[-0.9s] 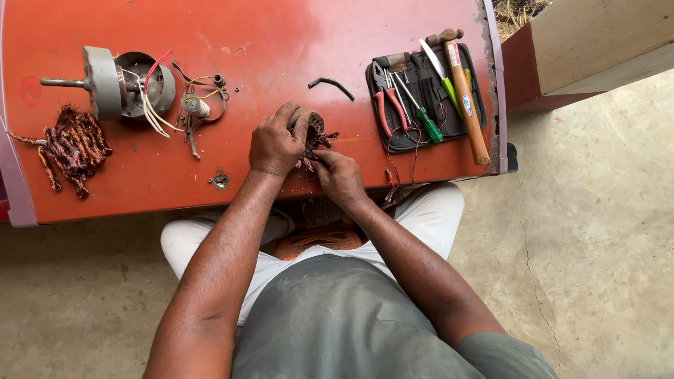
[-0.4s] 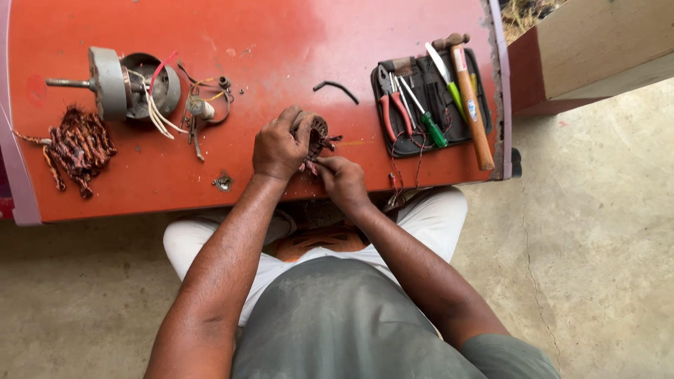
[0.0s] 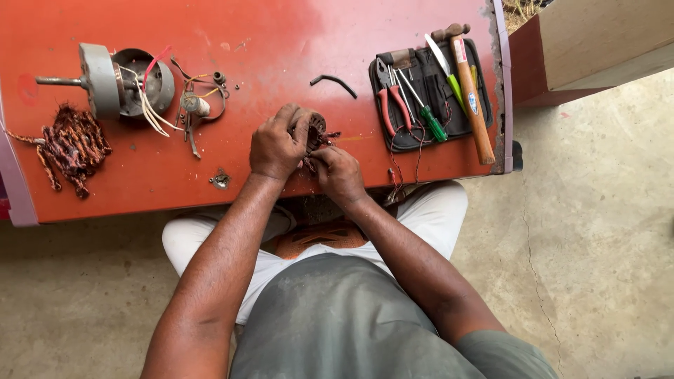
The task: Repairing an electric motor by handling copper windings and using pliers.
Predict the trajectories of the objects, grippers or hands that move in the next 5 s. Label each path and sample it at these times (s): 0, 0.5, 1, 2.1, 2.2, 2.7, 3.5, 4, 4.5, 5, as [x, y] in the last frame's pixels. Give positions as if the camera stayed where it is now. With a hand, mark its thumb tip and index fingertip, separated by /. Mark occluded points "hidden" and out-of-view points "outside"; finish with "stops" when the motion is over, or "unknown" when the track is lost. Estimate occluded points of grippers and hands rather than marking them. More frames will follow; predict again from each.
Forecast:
round motor stator with copper windings: [310, 133] [310, 133] [317, 139] [314, 137] [313, 136] [311, 135] [310, 133] [302, 136] [329, 134] [329, 126]
left hand: [307, 113]/[297, 108] [307, 113]/[298, 108] [321, 125]/[308, 112] [313, 121]/[302, 112] [313, 121]/[302, 111] [307, 118]/[296, 109] [304, 119]/[293, 110] [285, 114]/[290, 112] [325, 140]/[315, 99] [336, 113]/[313, 110]
right hand: [314, 159]/[315, 154] [319, 161]/[318, 156] [322, 154]/[322, 158] [321, 163]/[321, 154] [321, 163]/[324, 158] [320, 159]/[320, 153] [318, 163]/[320, 159] [318, 164]/[319, 148] [342, 153]/[334, 127] [341, 142]/[338, 143]

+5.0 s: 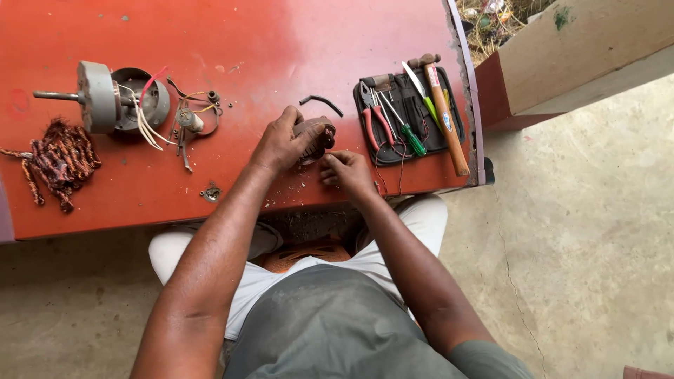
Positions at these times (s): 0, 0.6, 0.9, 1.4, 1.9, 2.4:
left hand: [321, 127]/[299, 125] [326, 118]/[304, 123] [327, 118]/[308, 121] [326, 118]/[306, 121] [319, 114]/[301, 121] [320, 112]/[301, 123]
right hand: [326, 156]/[323, 157] [318, 152]/[319, 162] [323, 155]/[328, 157] [302, 163]/[311, 151] [329, 175]/[327, 163] [360, 138]/[366, 131]

